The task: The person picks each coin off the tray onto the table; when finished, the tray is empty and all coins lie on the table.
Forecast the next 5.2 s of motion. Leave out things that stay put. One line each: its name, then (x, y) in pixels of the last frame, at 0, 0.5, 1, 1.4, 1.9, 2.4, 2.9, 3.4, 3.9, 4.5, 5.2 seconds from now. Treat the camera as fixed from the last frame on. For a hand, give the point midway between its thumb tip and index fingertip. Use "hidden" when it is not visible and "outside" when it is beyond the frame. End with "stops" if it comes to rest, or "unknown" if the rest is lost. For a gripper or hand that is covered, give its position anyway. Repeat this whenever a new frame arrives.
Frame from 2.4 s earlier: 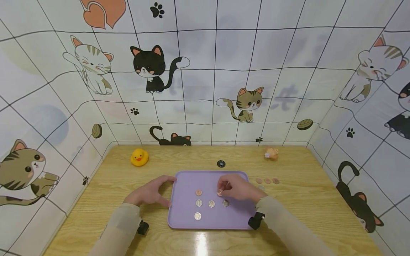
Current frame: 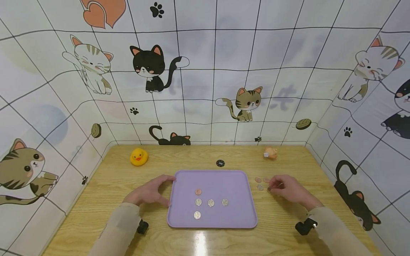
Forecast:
right hand: (273, 190) (272, 189) (271, 189) (270, 188) (270, 185) (247, 181) (222, 186) (206, 191) (199, 192) stops

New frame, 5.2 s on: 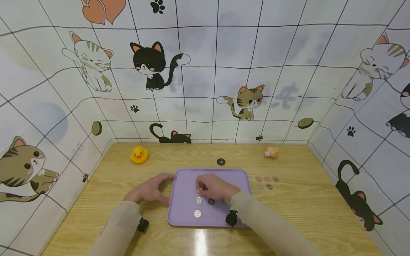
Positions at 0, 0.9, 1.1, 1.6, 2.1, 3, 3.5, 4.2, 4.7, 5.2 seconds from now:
copper coin: (199, 191) (202, 190) (204, 189) (220, 187) (238, 185) (261, 185) (274, 186) (279, 187) stops
right hand: (202, 192) (204, 191) (207, 190) (223, 187) (241, 186) (265, 185) (276, 186) (280, 188) (281, 187) (266, 183)

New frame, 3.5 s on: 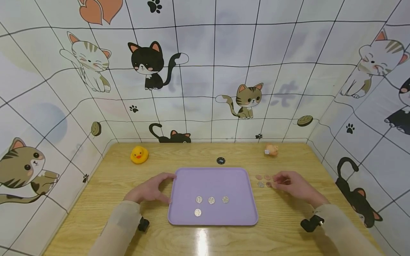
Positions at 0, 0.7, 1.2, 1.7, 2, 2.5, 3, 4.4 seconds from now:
right hand: (276, 184) (280, 186) (280, 185) (265, 181) (249, 186) (231, 196) (226, 201) (230, 201)

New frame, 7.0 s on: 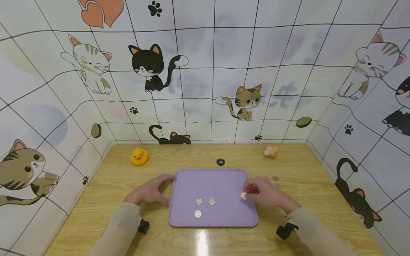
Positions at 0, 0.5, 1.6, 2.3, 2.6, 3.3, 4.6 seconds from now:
silver coin: (243, 196) (262, 191) stops
right hand: (248, 196) (265, 192) (267, 197) (266, 197) (266, 196) (265, 191) (218, 198)

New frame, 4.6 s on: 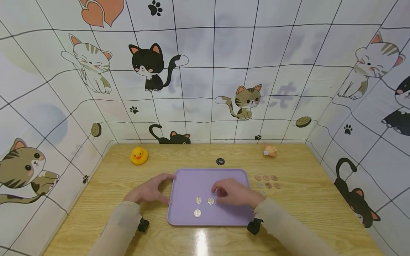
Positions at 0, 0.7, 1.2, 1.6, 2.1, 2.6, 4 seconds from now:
silver coin: (211, 201) (210, 201) (210, 201) (210, 202) (211, 202) (210, 201) (242, 191)
right hand: (217, 198) (214, 202) (214, 203) (215, 202) (214, 202) (213, 201) (245, 192)

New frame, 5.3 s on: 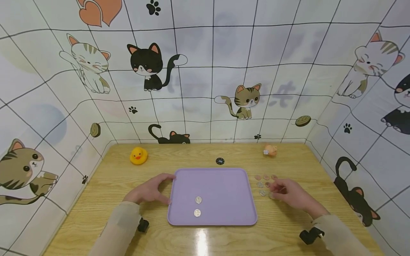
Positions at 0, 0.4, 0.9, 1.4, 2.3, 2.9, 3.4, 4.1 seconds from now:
right hand: (273, 194) (274, 194) (274, 194) (273, 193) (246, 188) (219, 195) (204, 200) (200, 202)

